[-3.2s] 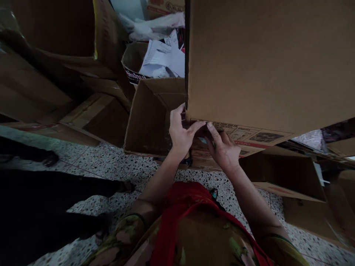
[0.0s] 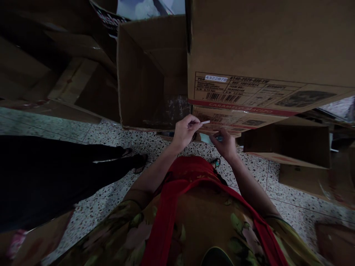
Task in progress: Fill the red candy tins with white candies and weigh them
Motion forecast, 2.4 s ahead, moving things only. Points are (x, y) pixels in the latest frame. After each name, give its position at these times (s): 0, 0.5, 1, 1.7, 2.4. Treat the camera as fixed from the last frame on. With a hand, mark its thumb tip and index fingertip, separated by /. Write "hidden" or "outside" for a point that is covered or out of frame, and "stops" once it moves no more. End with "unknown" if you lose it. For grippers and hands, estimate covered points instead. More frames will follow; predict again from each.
pale blue sticker sheet: (209, 138) hidden hidden (210, 136) (211, 147)
small white number label: (205, 123) (208, 116) stops
left hand: (201, 124)/(199, 126) (203, 117)/(203, 119) (205, 115)/(203, 119) (196, 120)/(193, 115) (210, 142)/(207, 137)
right hand: (211, 136)/(212, 131) (209, 131)/(210, 120) (211, 128)/(210, 118) (214, 131)/(217, 125) (211, 140)/(212, 138)

